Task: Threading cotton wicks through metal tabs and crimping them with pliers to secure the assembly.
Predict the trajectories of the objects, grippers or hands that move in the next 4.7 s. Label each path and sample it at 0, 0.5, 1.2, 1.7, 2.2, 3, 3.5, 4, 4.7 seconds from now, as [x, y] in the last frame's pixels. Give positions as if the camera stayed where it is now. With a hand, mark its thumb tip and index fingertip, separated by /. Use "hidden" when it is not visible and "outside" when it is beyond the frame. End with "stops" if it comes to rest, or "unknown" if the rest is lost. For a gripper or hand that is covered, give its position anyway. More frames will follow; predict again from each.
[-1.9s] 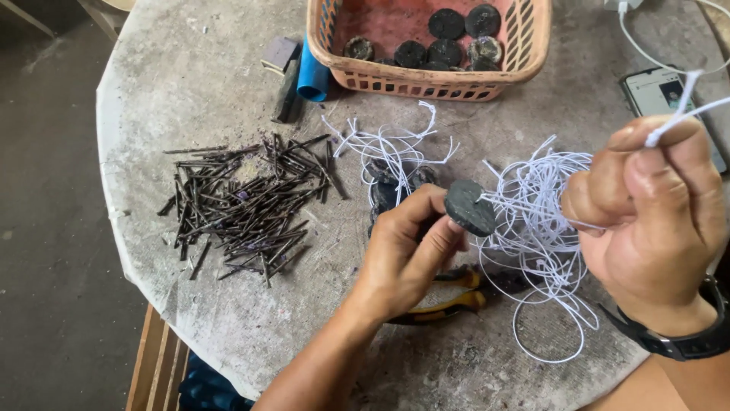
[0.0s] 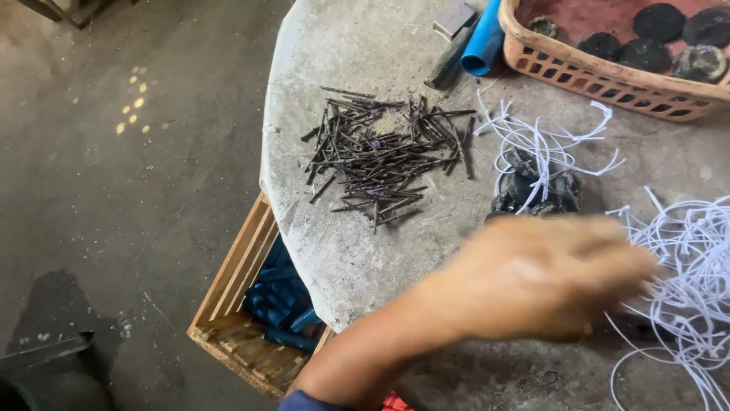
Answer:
black round disc: hidden hidden [706, 263] [672, 265] [683, 266] [679, 274] [673, 381] [615, 273] [573, 197]
short knotted white wick: hidden hidden outside [703, 279] [717, 286] [710, 289] outside [608, 208] [608, 208]
black-handled hook tool: hidden [290, 141] [428, 179] [614, 231] hidden hidden [628, 304] [585, 251] [604, 226]
thin metal pin: hidden hidden [499, 127] [720, 252] [654, 249] hidden hidden hidden hidden
left hand: [620, 281]/[647, 272] [370, 148]/[378, 152] [526, 160]/[535, 148] [695, 245]/[683, 241] [691, 263]/[654, 260] [687, 283]/[661, 257] [683, 349]/[667, 348] [585, 261]/[566, 237] [600, 228]/[585, 213]

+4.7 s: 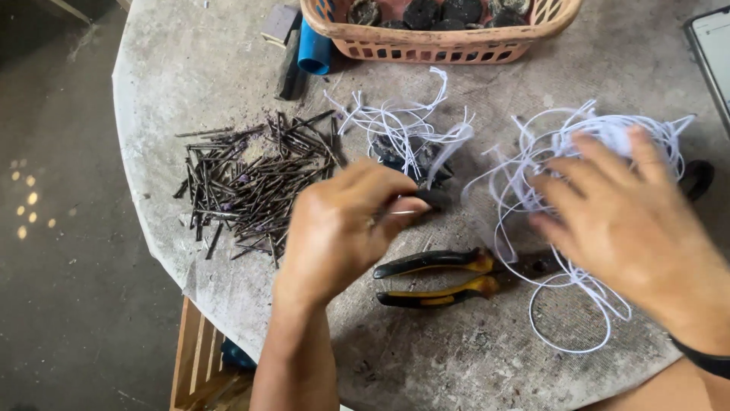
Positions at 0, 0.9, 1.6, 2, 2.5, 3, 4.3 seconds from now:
black round disc: outside outside [530, 90] [571, 228] [589, 270] [574, 237] [543, 252]
black-handled hook tool: [429, 200] [407, 195] [427, 210] hidden hidden hidden hidden
left hand: [425, 204]/[411, 193] [424, 193]/[380, 198] [451, 210]/[422, 194] [484, 271]/[463, 219] [561, 265]/[552, 251] [534, 250]/[531, 236] [506, 249]/[508, 247]
right hand: [535, 230]/[532, 181] outside outside [563, 226]/[551, 201] [561, 304]/[553, 229] [596, 252]/[527, 209] [521, 285]/[528, 215]

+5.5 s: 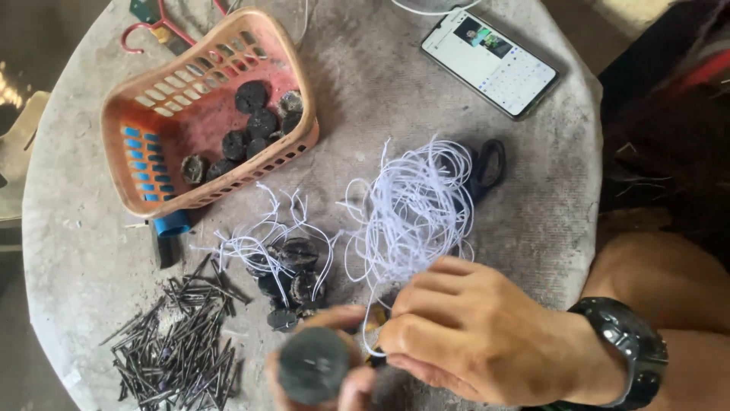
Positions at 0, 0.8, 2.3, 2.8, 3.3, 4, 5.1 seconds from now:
black round disc: [313, 364] [236, 334] hidden hidden [361, 316] [299, 297] [396, 322]
long white wick loop: [371, 325] [348, 296] [396, 290] [408, 292] [418, 294] [424, 300] [478, 310]
black-handled hook tool: hidden hidden hidden hidden hidden [312, 335] [375, 351]
left hand: [362, 353]/[322, 337] [275, 330]/[255, 314] unknown
right hand: [389, 359]/[393, 346] [426, 231]/[406, 223] [468, 275]/[438, 255] unknown

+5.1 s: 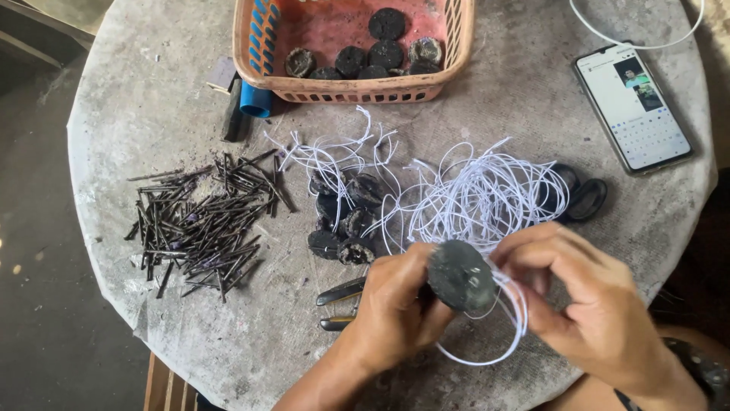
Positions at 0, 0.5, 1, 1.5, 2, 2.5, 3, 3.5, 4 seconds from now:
black round disc: [461, 277] [353, 214] [364, 221] [346, 240] [335, 181] [473, 289] [434, 237] [453, 255] [430, 245]
long white wick loop: [516, 308] [557, 210] [569, 244] [414, 275] [536, 243] [490, 238] [465, 295] [483, 296] [536, 253]
black-handled hook tool: [427, 295] [356, 252] [361, 259] [348, 240] [337, 223] [377, 248] [417, 274] [427, 286] [412, 280]
left hand: [470, 285]/[460, 268] [391, 232]/[375, 214] [393, 239]/[382, 220] [388, 250]/[356, 227] [353, 205]/[335, 177] [464, 276]/[462, 262] [445, 261]/[438, 232] [466, 284]/[467, 252] [447, 268]/[438, 247]

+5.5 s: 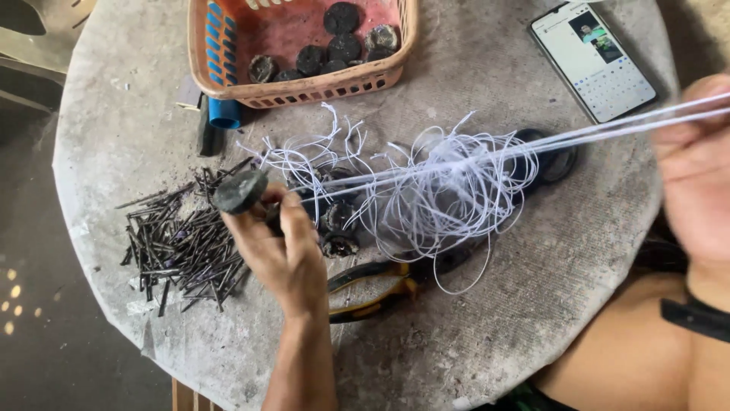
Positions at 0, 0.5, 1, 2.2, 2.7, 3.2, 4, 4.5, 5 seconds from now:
black round disc: [241, 190] [190, 211] outside [515, 223] [448, 191] [430, 213] [347, 190] [383, 218] [389, 235]
long white wick loop: [502, 154] [411, 205] [412, 221] [602, 208] [569, 214] [532, 220] [532, 223] [492, 253] [517, 248]
black-handled hook tool: [275, 219] [300, 265] [228, 313] [480, 279] [437, 256] [422, 270] [419, 299] [409, 272] [408, 290]
left hand: [282, 202]/[254, 178] [248, 220]/[223, 212] [140, 268]/[69, 275] [518, 255]/[515, 236] [491, 238]/[472, 207] [465, 248]/[442, 214] [415, 216]/[386, 205] [455, 251]/[434, 228] [461, 268]/[435, 246]

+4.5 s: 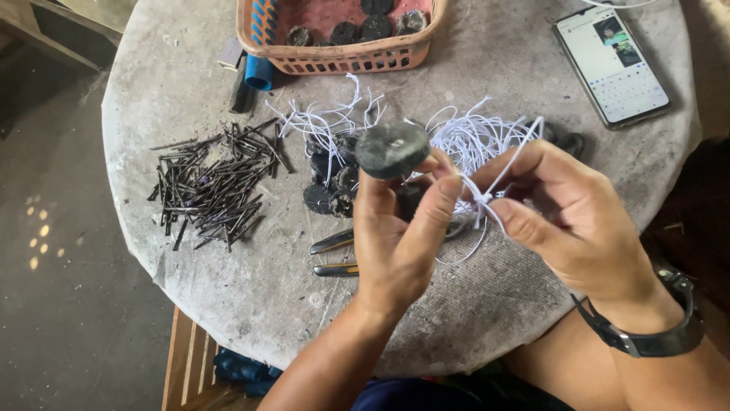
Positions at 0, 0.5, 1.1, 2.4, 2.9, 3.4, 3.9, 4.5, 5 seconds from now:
black round disc: [392, 150] [395, 163] [452, 152] [214, 155] [169, 173] [248, 182] [507, 204] [458, 157] [440, 157]
long white wick loop: [485, 196] [507, 190] [518, 181] [509, 174] [490, 173] [542, 165] [563, 188] [547, 199] [474, 267]
black-handled hook tool: [408, 201] [405, 214] [425, 211] [332, 234] [299, 231] [295, 214] [356, 213] [430, 211] [414, 212]
left hand: [451, 185]/[436, 165] [454, 200]/[434, 178] [479, 195]/[464, 152] [287, 172]/[264, 165] [245, 174]/[223, 182] [327, 186]/[322, 199] [504, 218]/[499, 180] [496, 205]/[480, 170] [458, 210]/[446, 172]
right hand: [495, 203]/[482, 185] [524, 192]/[518, 185] [506, 203]/[507, 197] [604, 161]/[609, 164] [607, 168]/[613, 170] [604, 175]/[606, 176] [579, 189]/[569, 183] [545, 203]/[529, 193] [518, 206]/[510, 214]

